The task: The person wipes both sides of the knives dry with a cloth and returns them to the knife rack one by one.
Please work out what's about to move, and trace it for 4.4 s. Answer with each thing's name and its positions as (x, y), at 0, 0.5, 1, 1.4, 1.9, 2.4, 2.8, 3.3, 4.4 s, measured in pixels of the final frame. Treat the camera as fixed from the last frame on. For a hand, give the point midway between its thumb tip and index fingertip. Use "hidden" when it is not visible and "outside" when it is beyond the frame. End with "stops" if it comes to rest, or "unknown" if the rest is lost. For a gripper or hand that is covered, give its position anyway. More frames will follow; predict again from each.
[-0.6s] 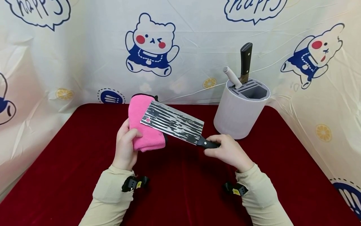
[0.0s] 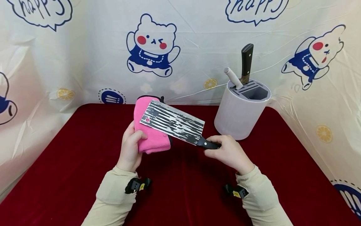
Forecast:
patterned cleaver with black handle: (178, 126) (177, 125) (176, 125) (175, 126) (174, 126) (172, 126) (172, 126) (181, 118) (190, 109)
folded pink cloth: (151, 129) (155, 132) (162, 137) (165, 139) (170, 142) (173, 144) (175, 145) (175, 142) (179, 133)
left hand: (141, 125) (145, 126) (151, 129) (154, 130) (159, 133) (164, 136) (166, 138) (167, 142) (169, 130)
right hand: (199, 149) (199, 149) (198, 150) (197, 150) (196, 152) (195, 152) (193, 153) (189, 148) (192, 132)

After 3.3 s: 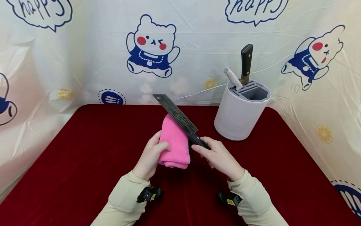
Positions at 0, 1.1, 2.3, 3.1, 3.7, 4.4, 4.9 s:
patterned cleaver with black handle: (180, 119) (190, 109) (196, 105) (202, 103) (196, 103) (191, 98) (197, 102)
folded pink cloth: (175, 142) (179, 134) (196, 140) (203, 150) (195, 143) (189, 132) (198, 142)
left hand: (166, 142) (169, 130) (190, 143) (195, 154) (187, 141) (181, 131) (191, 142)
right hand: (188, 148) (191, 132) (195, 125) (199, 120) (194, 124) (189, 122) (197, 122)

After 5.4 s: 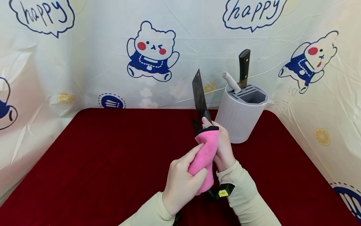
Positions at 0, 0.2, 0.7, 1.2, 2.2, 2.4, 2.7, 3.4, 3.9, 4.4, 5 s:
patterned cleaver with black handle: (201, 104) (202, 104) (198, 105) (194, 109) (195, 102) (196, 104) (194, 103) (199, 100) (204, 101) stops
folded pink cloth: (205, 158) (206, 160) (193, 146) (180, 136) (182, 129) (182, 129) (182, 130) (190, 138) (194, 148) (198, 156) (194, 150)
left hand: (198, 155) (197, 155) (183, 143) (170, 134) (174, 127) (175, 127) (174, 128) (183, 136) (187, 144) (191, 150) (186, 144)
right hand: (198, 121) (200, 123) (196, 125) (192, 124) (189, 129) (189, 130) (187, 131) (190, 125) (197, 126) stops

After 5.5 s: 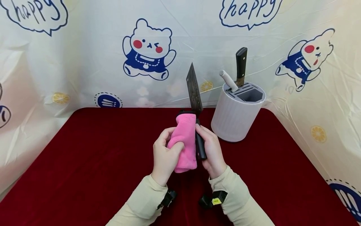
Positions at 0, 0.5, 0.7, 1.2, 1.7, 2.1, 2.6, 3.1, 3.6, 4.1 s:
patterned cleaver with black handle: (195, 99) (196, 94) (198, 92) (208, 86) (219, 74) (236, 88) (267, 78) (277, 70) (263, 72) hidden
folded pink cloth: (185, 142) (184, 138) (183, 140) (174, 140) (163, 144) (158, 150) (152, 157) (151, 158) (148, 159) hidden
left hand: (176, 136) (172, 135) (170, 135) (161, 130) (152, 131) (150, 140) (145, 147) (146, 150) (142, 153) unknown
right hand: (188, 125) (195, 120) (201, 119) (220, 114) (240, 98) (264, 85) (294, 60) (300, 47) (268, 58) unknown

